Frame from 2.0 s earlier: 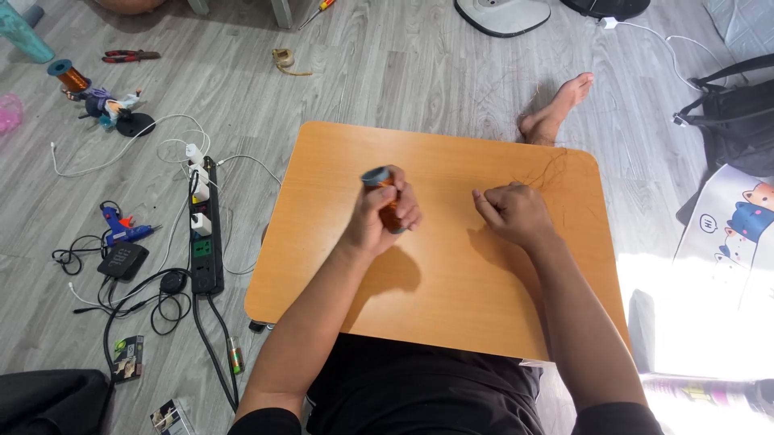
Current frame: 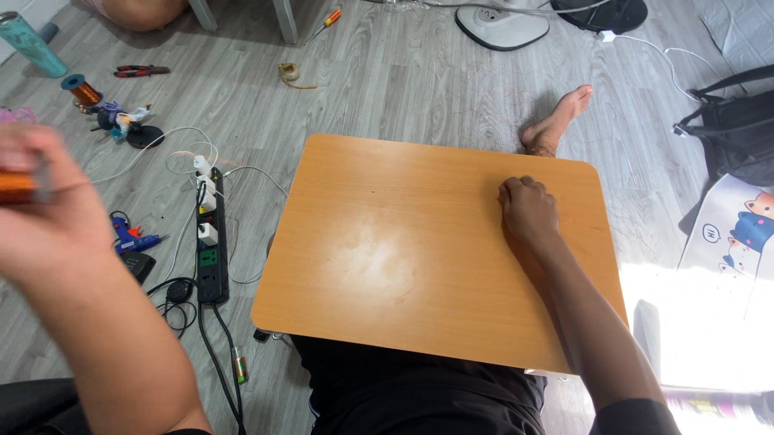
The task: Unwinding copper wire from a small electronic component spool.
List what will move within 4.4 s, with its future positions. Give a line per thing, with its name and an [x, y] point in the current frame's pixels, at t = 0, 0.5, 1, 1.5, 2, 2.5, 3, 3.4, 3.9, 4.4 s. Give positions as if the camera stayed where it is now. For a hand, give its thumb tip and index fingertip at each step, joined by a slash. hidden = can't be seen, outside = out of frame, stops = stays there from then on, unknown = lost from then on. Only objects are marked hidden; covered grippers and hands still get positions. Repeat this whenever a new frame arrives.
small grey spool of copper wire: [17, 186] [362, 220] [434, 258] [363, 219] [183, 166] [89, 142] [62, 131] [154, 140] [420, 175] [362, 152]
loose thin copper wire strand: [498, 186] [460, 213] [462, 234] [472, 226] [403, 182] [409, 176] [405, 178] [358, 158] hidden hidden
left hand: outside [389, 246]/[394, 193] [448, 284]/[443, 265] [369, 221]/[372, 192] [163, 150]/[183, 155] [56, 122]/[106, 131] [21, 110]/[74, 125] [151, 109]/[157, 137] [464, 185]/[456, 133] [395, 142]/[405, 123]
right hand: [501, 190]/[506, 191] [469, 219]/[490, 232] [464, 236]/[470, 234] [479, 228]/[490, 242] [554, 216]/[553, 217] [605, 217]/[602, 222] [645, 235]/[638, 237] [668, 273]/[639, 247] [489, 236]/[472, 241] [557, 199]/[567, 175]

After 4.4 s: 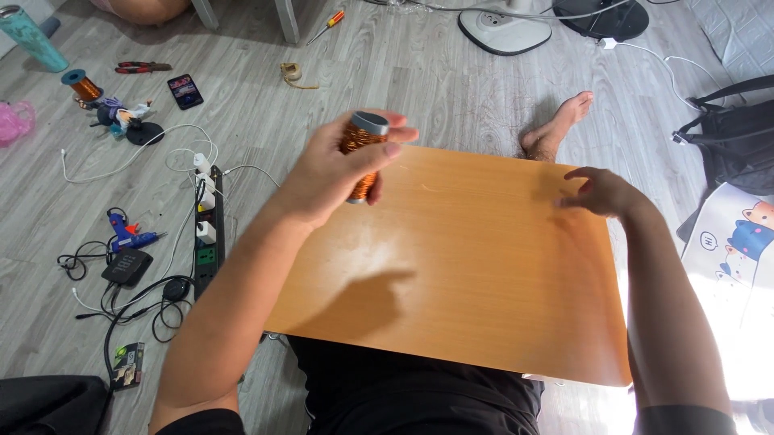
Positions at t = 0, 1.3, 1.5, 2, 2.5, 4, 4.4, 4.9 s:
small grey spool of copper wire: [362, 155] [441, 232] [423, 194] [433, 218] [432, 212] [408, 200] [433, 195] [429, 200]
left hand: [395, 145]/[404, 127] [461, 236]/[438, 220] [431, 193]/[421, 179] [431, 194]/[436, 205] [431, 202]/[423, 201] [405, 176]/[419, 188] [423, 195]/[413, 188] [430, 216]/[439, 196]
right hand: [555, 204]/[566, 180] [454, 213]/[455, 231] [462, 215]/[447, 218] [439, 234]/[448, 252] [454, 216]/[447, 223] [452, 212]/[457, 228] [454, 215]/[454, 224] [462, 235]/[460, 235]

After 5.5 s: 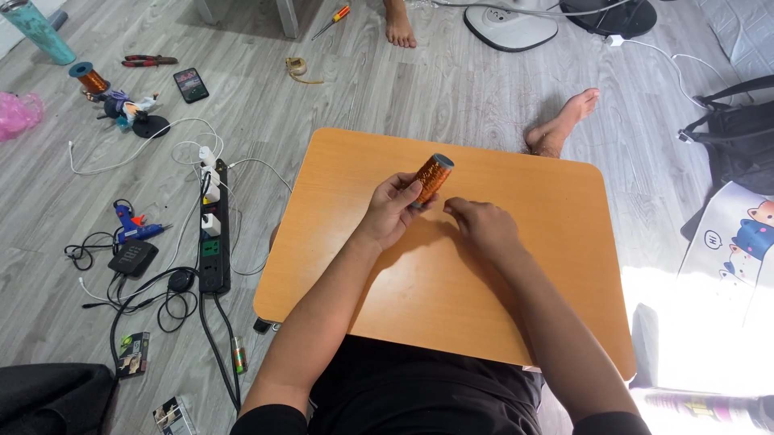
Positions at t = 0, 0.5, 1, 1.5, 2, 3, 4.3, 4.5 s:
small grey spool of copper wire: [429, 179] [439, 210] [437, 183] [448, 204] [444, 209] [461, 225] [426, 177] [413, 174]
left hand: [418, 183]/[420, 179] [442, 221]/[443, 200] [426, 190]/[425, 182] [453, 219]/[443, 194] [429, 194]/[439, 196] [444, 209]/[461, 216] [427, 186]/[433, 164] [424, 184]/[414, 159]
right hand: [452, 209]/[449, 210] [466, 221]/[467, 220] [453, 205]/[457, 213] [488, 194]/[476, 194] [474, 206]/[477, 217] [654, 323]/[645, 337] [446, 203]/[435, 197] [453, 211]/[450, 213]

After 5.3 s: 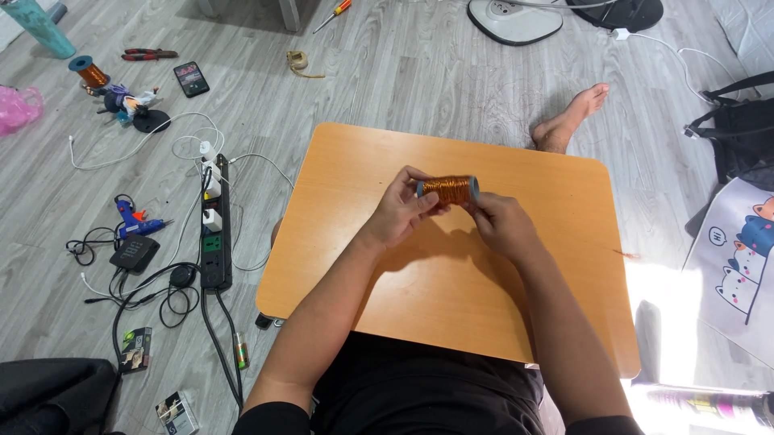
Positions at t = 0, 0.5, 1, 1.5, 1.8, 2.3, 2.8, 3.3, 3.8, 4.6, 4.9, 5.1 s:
small grey spool of copper wire: [447, 190] [430, 187] [435, 175] [446, 223] [448, 235] [438, 201] [437, 206] [450, 210] [380, 178] [258, 111] [128, 99] [99, 74]
loose thin copper wire strand: [474, 205] [483, 187] [537, 211] [535, 200] [530, 204] [529, 204] [498, 198] [507, 203] [543, 204] [465, 169] [439, 183] [420, 182]
left hand: [435, 196]/[429, 180] [435, 197]/[425, 162] [429, 186]/[414, 176] [443, 240]/[446, 212] [456, 257]/[461, 223] [459, 206]/[456, 200] [451, 194]/[453, 194] [464, 198]/[465, 216] [386, 161]/[392, 168] [243, 83]/[262, 94] [92, 80]/[121, 76] [74, 53]/[99, 65]
right hand: [468, 202]/[460, 205] [491, 189]/[486, 185] [459, 205]/[457, 200] [459, 210]/[454, 214] [454, 214]/[450, 211] [462, 205]/[464, 205] [501, 198]/[501, 198] [517, 205]/[516, 205] [600, 209]/[595, 210] [644, 223]/[643, 223] [690, 273]/[692, 283] [702, 286]/[704, 290]

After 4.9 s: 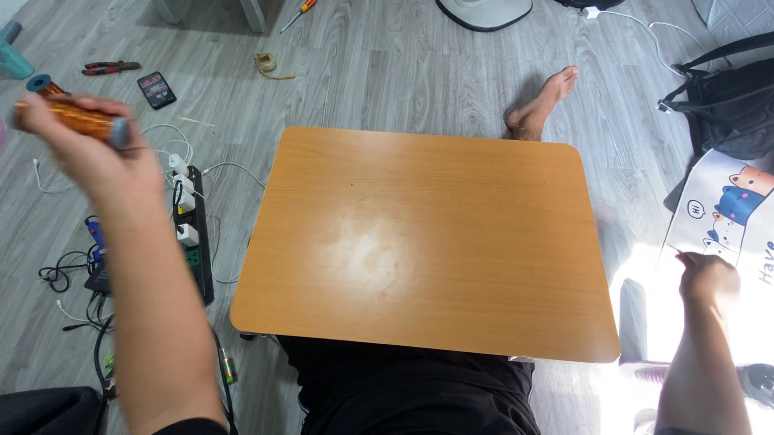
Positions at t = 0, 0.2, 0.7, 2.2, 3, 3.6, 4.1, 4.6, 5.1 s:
small grey spool of copper wire: [75, 121] [38, 98] hidden [393, 149] [418, 183] [432, 204] [441, 215] [408, 182] [443, 235]
loose thin copper wire strand: [423, 176] [404, 177] hidden [428, 187] hidden hidden hidden [445, 178] hidden
left hand: [29, 105]/[66, 97] [5, 77]/[38, 87] outside/[49, 65] [374, 146]/[388, 146] [428, 187]/[412, 181] [420, 181]/[428, 191] [454, 231]/[447, 197] [413, 178]/[414, 166] [460, 244]/[447, 236]
right hand: [676, 247]/[679, 257] [688, 259]/[690, 263] [690, 276]/[691, 261] [435, 190]/[429, 210] [441, 172]/[450, 173] [443, 202]/[441, 213] [444, 186]/[445, 196] [449, 173]/[454, 185] [441, 205]/[449, 208]

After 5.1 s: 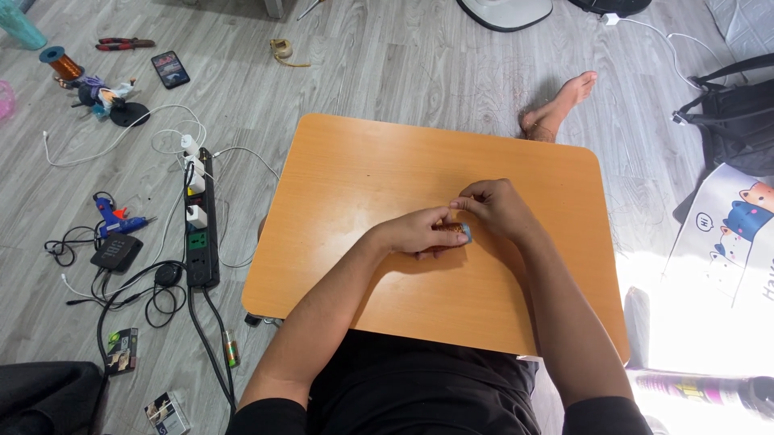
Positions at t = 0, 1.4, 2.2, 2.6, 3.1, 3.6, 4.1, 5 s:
small grey spool of copper wire: [450, 232] [435, 201] [429, 211] [445, 221] [436, 202] [440, 200] [430, 198] [439, 228]
left hand: [467, 241]/[454, 233] [438, 190]/[429, 192] [433, 178]/[437, 196] [445, 207]/[439, 212] [433, 176]/[443, 192] [433, 179]/[444, 169] [428, 174]/[439, 174] [450, 214]/[456, 211]
right hand: [450, 202]/[457, 205] [469, 187]/[458, 199] [464, 205]/[458, 215] [461, 202]/[456, 215] [451, 202]/[455, 222] [461, 193]/[457, 210] [462, 194]/[459, 211] [456, 203]/[451, 211]

